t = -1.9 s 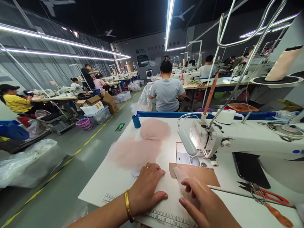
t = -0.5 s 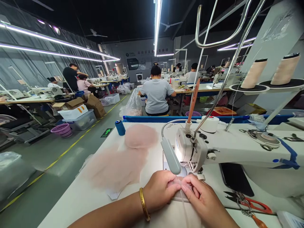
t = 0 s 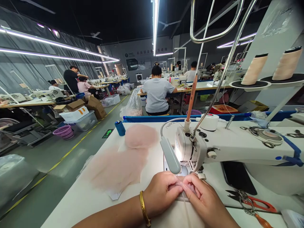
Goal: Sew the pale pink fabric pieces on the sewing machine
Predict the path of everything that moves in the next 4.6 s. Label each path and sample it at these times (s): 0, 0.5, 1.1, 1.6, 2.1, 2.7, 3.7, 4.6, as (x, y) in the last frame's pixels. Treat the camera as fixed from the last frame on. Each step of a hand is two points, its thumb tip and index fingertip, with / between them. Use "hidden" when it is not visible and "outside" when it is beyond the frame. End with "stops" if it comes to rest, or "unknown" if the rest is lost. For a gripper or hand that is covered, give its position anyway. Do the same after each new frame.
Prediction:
sheer pale pink fabric piece: (181, 204) (183, 206) (183, 207) (183, 206) (184, 202) (184, 199) (183, 194) (182, 180)
left hand: (181, 189)/(176, 195) (183, 192)/(177, 187) (181, 195)/(178, 189) (181, 193)/(178, 190) (179, 183)/(182, 185) (178, 183)/(178, 185) (180, 216)/(174, 193) (176, 182)/(175, 189)
right hand: (184, 184)/(185, 192) (184, 185)/(186, 194) (184, 186)/(188, 197) (184, 186)/(187, 195) (185, 181)/(185, 181) (189, 182)/(182, 174) (192, 195)/(184, 183) (192, 180)/(190, 186)

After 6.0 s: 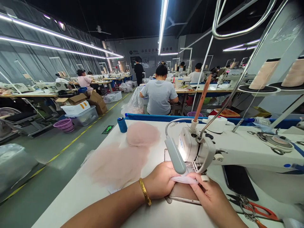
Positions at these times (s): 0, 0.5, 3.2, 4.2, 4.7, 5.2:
sheer pale pink fabric piece: (184, 180) (184, 187) (180, 176) (184, 188) (184, 189) (182, 189)
left hand: (176, 177)/(179, 184) (176, 191)/(175, 197) unknown
right hand: (191, 178)/(186, 179) (193, 194)/(189, 199) (201, 179)/(193, 176) (197, 194)/(189, 197) (198, 192)/(186, 190) (190, 200)/(185, 192)

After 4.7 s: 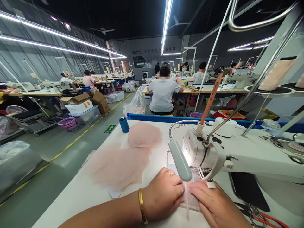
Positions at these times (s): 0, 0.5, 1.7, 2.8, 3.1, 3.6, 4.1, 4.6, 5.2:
sheer pale pink fabric piece: (188, 195) (185, 195) (188, 188) (184, 178) (185, 177) (170, 175) (162, 187) (165, 202) (178, 200)
left hand: (183, 197)/(179, 196) (180, 206)/(182, 190) (179, 195)/(176, 200) (179, 181)/(179, 183) (179, 179)/(180, 175) (168, 165)/(166, 172) unknown
right hand: (202, 198)/(190, 196) (194, 207)/(189, 198) (194, 199)/(196, 208) (193, 187)/(185, 176) (194, 184)/(185, 172) (194, 194)/(183, 186) (171, 190)/(166, 190) (179, 204)/(177, 202) (182, 200)/(189, 205)

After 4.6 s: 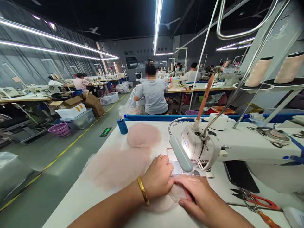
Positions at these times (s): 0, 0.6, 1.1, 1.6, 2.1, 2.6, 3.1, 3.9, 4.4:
sheer pale pink fabric piece: (170, 196) (182, 193) (184, 192) (185, 196) (186, 199) (186, 198) (188, 194) (187, 189) (185, 188)
left hand: (172, 178)/(172, 176) (181, 185)/(181, 180) (184, 183)/(180, 180) (188, 185)/(188, 190) (188, 187)/(187, 194) (193, 189)/(190, 184) (182, 179)/(184, 177) (186, 179)/(186, 184) (182, 178)/(183, 180)
right hand: (183, 197)/(181, 195) (185, 192)/(192, 196) (190, 181)/(188, 186) (190, 181)/(188, 184) (194, 183)/(192, 189) (193, 181)/(193, 190) (191, 178)/(193, 185) (195, 179)/(188, 176) (194, 180)/(188, 174)

